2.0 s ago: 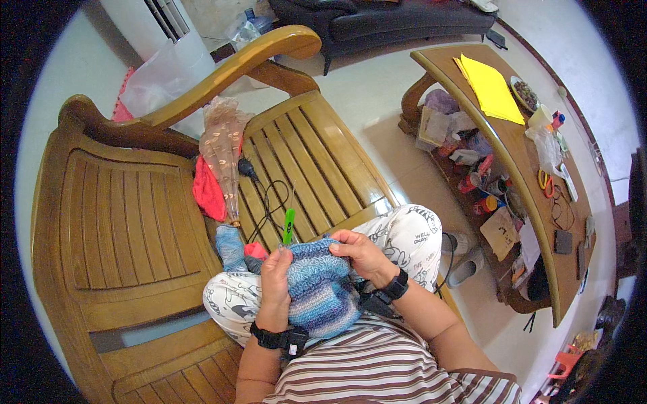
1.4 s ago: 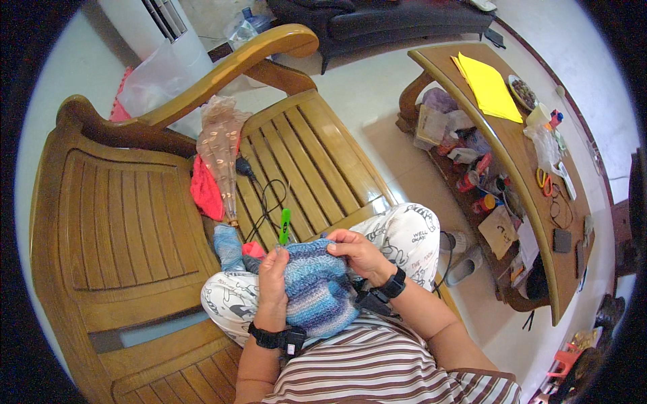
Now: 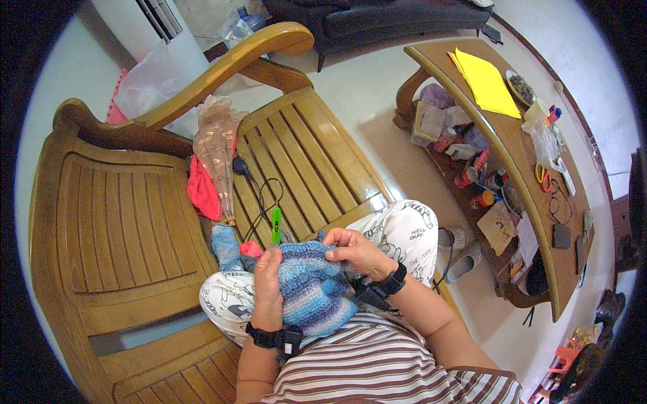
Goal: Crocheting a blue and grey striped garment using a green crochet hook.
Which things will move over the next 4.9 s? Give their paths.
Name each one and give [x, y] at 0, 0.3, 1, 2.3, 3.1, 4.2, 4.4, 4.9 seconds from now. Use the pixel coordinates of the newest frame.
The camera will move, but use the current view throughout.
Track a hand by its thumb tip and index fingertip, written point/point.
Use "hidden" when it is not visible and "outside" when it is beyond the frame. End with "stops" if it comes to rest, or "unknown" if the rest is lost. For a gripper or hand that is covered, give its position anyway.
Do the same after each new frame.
green crochet hook: [276, 225] [274, 225] [274, 225] [343, 223] [338, 290] [346, 276] [351, 236] [350, 227]
left hand: [278, 249]/[288, 249] [276, 248]/[286, 248] [274, 248]/[286, 248] [314, 272]/[286, 227] [311, 268]/[284, 226] [312, 263]/[302, 230] [311, 266]/[296, 227] [313, 270]/[289, 226]
right hand: [328, 256]/[323, 248] [329, 257]/[323, 248] [330, 258]/[323, 250] [328, 240]/[327, 240] [323, 272]/[313, 263] [323, 257]/[316, 248] [332, 245]/[323, 240] [335, 240]/[326, 241]

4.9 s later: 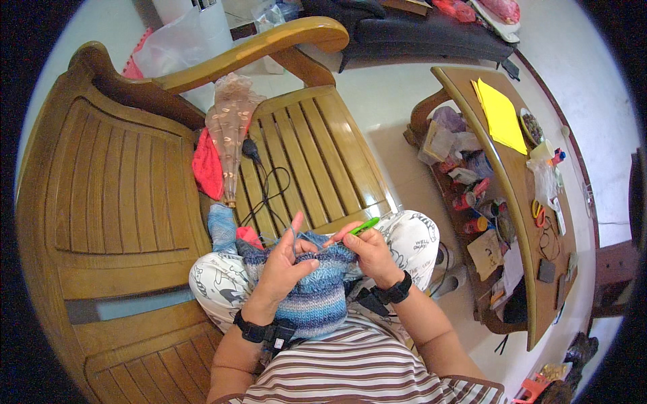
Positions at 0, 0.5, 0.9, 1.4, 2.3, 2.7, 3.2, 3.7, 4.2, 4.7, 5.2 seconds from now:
green crochet hook: [362, 227] [366, 235] [359, 265] [344, 287] [352, 252] [361, 243] [346, 285] [363, 269] [359, 243] [360, 264] [373, 237]
left hand: [318, 264]/[300, 217] [316, 264]/[297, 219] [311, 260]/[290, 217] [312, 264]/[299, 224] [313, 265]/[291, 219] [310, 267]/[287, 219] [304, 262]/[275, 220] [311, 270]/[293, 224] [314, 264]/[302, 225] [319, 264]/[307, 223] [318, 271]/[319, 234]
right hand: [345, 237]/[336, 237] [346, 244]/[337, 245] [335, 261]/[334, 256] [323, 270]/[318, 263] [329, 256]/[321, 252] [340, 251]/[333, 251] [325, 275]/[318, 267] [334, 270]/[333, 263] [340, 245]/[332, 244] [333, 260]/[328, 255] [354, 247]/[345, 248]

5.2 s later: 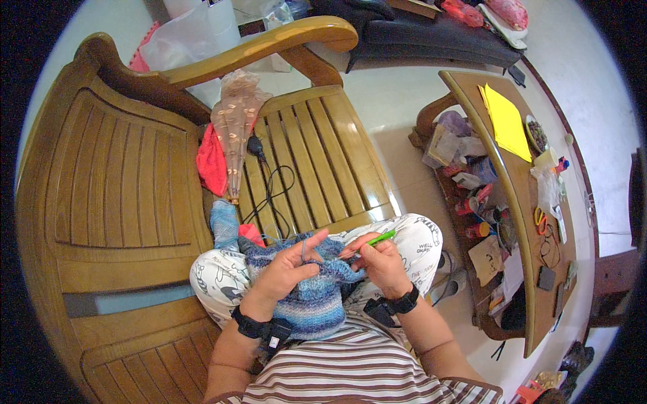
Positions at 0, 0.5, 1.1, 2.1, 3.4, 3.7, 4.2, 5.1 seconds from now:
green crochet hook: [378, 239] [350, 276] [374, 259] [347, 280] [358, 268] [341, 289] [369, 256] [370, 234]
left hand: [321, 272]/[324, 234] [328, 260]/[308, 220] [318, 268]/[315, 228] [317, 262]/[303, 224] [305, 261]/[290, 222] [308, 263]/[291, 224] [307, 267]/[295, 224] [309, 274]/[311, 256]
right hand: [359, 249]/[349, 250] [331, 256]/[328, 247] [351, 262]/[346, 257] [327, 256]/[321, 252] [335, 261]/[331, 259] [319, 272]/[315, 263] [344, 260]/[341, 256] [348, 251]/[343, 250]

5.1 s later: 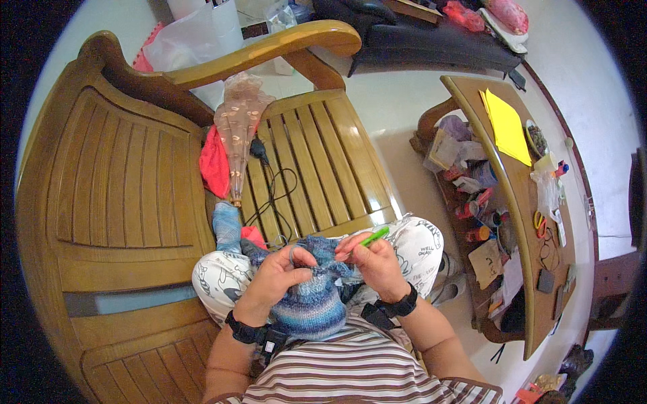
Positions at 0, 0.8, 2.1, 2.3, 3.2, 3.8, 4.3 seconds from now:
blue and grey striped crochet garment: [310, 294] [313, 292] [316, 294] [318, 293] [324, 297] [316, 288] [309, 284]
green crochet hook: [373, 237] [364, 242] [360, 259] [357, 269] [347, 283] [389, 239] [366, 224]
left hand: [312, 276]/[314, 258] [305, 252]/[302, 216] [321, 261]/[308, 223] [329, 259]/[314, 219] [321, 259]/[312, 227] [198, 226]/[201, 228] [259, 205]/[259, 180]
right hand: [352, 254]/[346, 253] [341, 250]/[335, 248] [338, 253]/[335, 244] [332, 257]/[332, 248] [331, 258]/[328, 250] [374, 249]/[372, 249] [351, 230]/[344, 228]

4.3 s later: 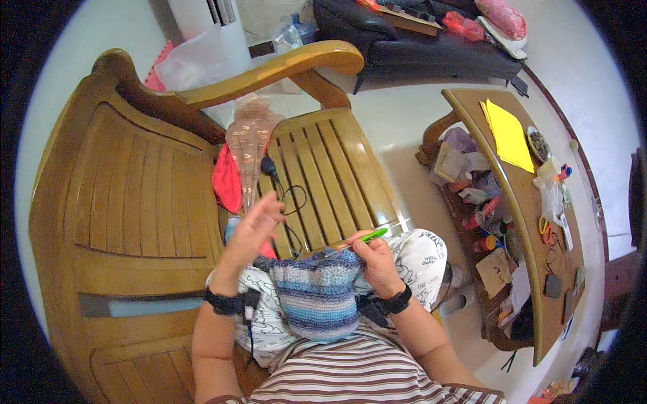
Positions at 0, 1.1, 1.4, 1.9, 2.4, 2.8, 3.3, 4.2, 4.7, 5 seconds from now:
green crochet hook: [371, 235] [362, 243] [365, 242] [374, 247] [359, 287] [344, 294] [351, 297] [369, 242] [337, 282] [362, 271]
left hand: [270, 219]/[269, 195] [292, 254]/[316, 240] [318, 268]/[301, 220] [323, 272]/[305, 224] [314, 265]/[292, 224] [318, 268]/[292, 227] [319, 271]/[290, 225] [315, 277]/[311, 230] [321, 270]/[303, 230] [326, 270]/[308, 229]
right hand: [357, 241]/[350, 239] [343, 249]/[336, 246] [345, 250]/[338, 246] [351, 255]/[346, 256] [338, 279]/[334, 272] [326, 276]/[323, 266] [334, 281]/[329, 271] [354, 248]/[347, 252] [330, 270]/[325, 258] [334, 269]/[331, 259]

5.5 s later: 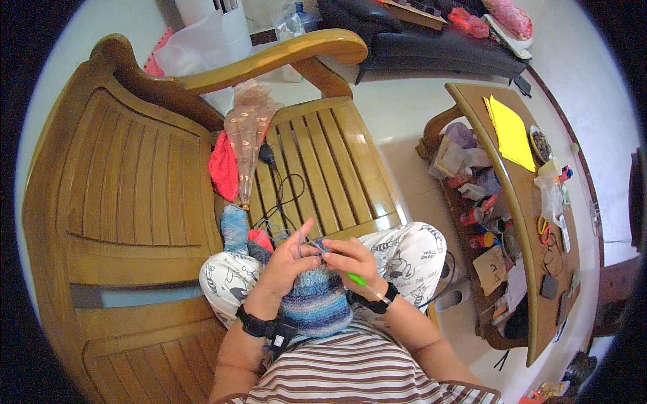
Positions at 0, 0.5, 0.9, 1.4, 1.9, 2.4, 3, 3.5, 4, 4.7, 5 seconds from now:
green crochet hook: [356, 279] [370, 239] [347, 270] [375, 249] [345, 281] [365, 230] [357, 270] [345, 281] [370, 251] [364, 226] [369, 225]
left hand: [317, 259]/[304, 221] [320, 271]/[322, 233] [322, 255]/[301, 219] [316, 264]/[309, 226] [321, 260]/[303, 222] [319, 265]/[304, 223] [313, 261]/[293, 221] [310, 260]/[288, 222] [316, 265]/[308, 228] [293, 238]/[297, 249] [311, 249]/[309, 218]
right hand: [329, 265]/[325, 253] [355, 247]/[346, 246] [330, 252]/[327, 243] [353, 253]/[345, 249] [332, 264]/[324, 250] [349, 238]/[339, 238] [333, 264]/[331, 259] [327, 267]/[321, 261] [348, 254]/[343, 252] [345, 235]/[338, 233] [352, 232]/[344, 231]

